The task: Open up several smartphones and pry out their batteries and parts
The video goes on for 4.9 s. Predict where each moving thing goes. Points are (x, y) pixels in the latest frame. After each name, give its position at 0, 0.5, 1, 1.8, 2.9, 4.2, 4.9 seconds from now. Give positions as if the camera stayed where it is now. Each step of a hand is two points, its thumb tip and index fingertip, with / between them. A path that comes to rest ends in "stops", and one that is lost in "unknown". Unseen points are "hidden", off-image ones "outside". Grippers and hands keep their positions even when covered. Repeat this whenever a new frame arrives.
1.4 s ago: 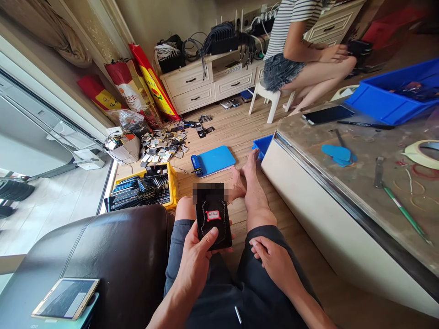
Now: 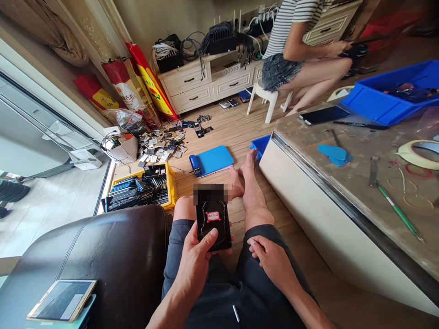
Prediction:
black smartphone with red and white label: (213, 218) (214, 218) (214, 218) (214, 219) (210, 230) (228, 261) (233, 231)
left hand: (218, 227)/(219, 222) (218, 227)/(220, 222) (218, 227)/(221, 222) (219, 228)/(220, 222) (216, 237)/(216, 234) (240, 282)/(232, 254) (234, 237)/(237, 240)
right hand: (252, 240)/(247, 247) (252, 240)/(248, 247) (253, 240)/(247, 247) (252, 240)/(247, 247) (250, 243)/(245, 249) (252, 278)/(243, 288) (237, 249)/(230, 258)

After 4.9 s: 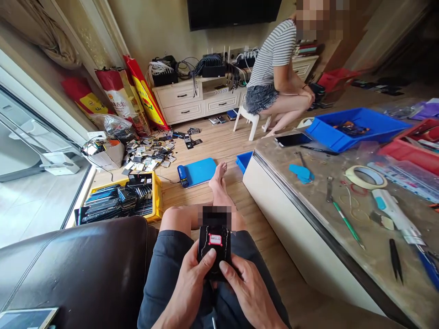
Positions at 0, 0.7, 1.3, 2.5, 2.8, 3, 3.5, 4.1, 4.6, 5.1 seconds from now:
left hand: (216, 249)/(219, 252) (208, 235)/(207, 241) (209, 235)/(209, 241) (209, 237)/(210, 241) (209, 238)/(210, 242) (209, 239)/(210, 243) (209, 239)/(209, 243) (209, 239)/(210, 242) (209, 239)/(210, 243) (210, 243)/(210, 244)
right hand: (219, 260)/(212, 270) (218, 260)/(215, 275) (218, 259)/(215, 272) (220, 261)/(216, 275) (220, 261)/(214, 271) (220, 262)/(217, 276) (220, 261)/(220, 278) stops

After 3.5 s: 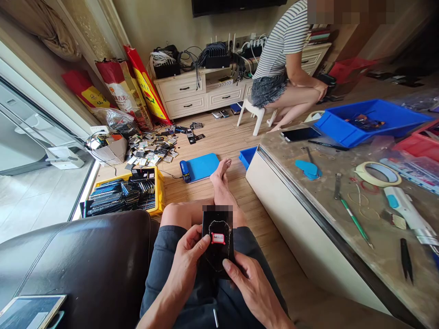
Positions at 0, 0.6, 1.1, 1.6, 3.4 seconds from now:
black smartphone with red and white label: (218, 239) (218, 239) (218, 241) (219, 242) outside
right hand: (222, 257)/(221, 273) (222, 256)/(222, 272) (222, 257)/(222, 273) (224, 258)/(224, 274) outside

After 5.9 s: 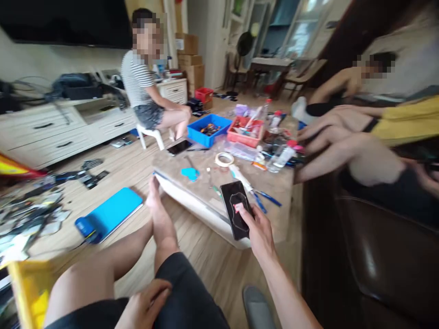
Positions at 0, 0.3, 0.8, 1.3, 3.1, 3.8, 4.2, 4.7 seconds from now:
black smartphone with red and white label: (237, 209) (159, 271) (110, 313) (115, 309) outside outside outside (127, 321)
left hand: (171, 286)/(175, 288) (150, 282)/(164, 273) outside outside (87, 298)/(107, 314) (101, 299)/(110, 325) (100, 299)/(109, 323) (119, 322)/outside
right hand: (239, 208)/(238, 208) (162, 265)/(165, 267) (107, 324)/outside outside (115, 312)/(148, 319) (120, 293)/(140, 313) (112, 320)/outside (130, 283)/(140, 316)

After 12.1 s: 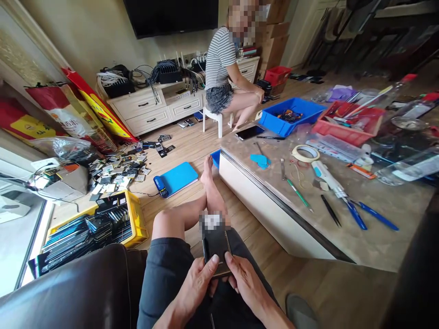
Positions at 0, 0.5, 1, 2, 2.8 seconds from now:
black smartphone with red and white label: (216, 246) (210, 253) (207, 246) (210, 254) (207, 255)
left hand: (216, 254)/(223, 286) (203, 229)/(201, 221) (208, 226)/(199, 213) (202, 223)/(199, 227) (203, 223)/(204, 228)
right hand: (225, 252)/(226, 280) (220, 255)/(219, 283) (215, 260)/(209, 244) (223, 259)/(213, 265) (213, 265)/(210, 287)

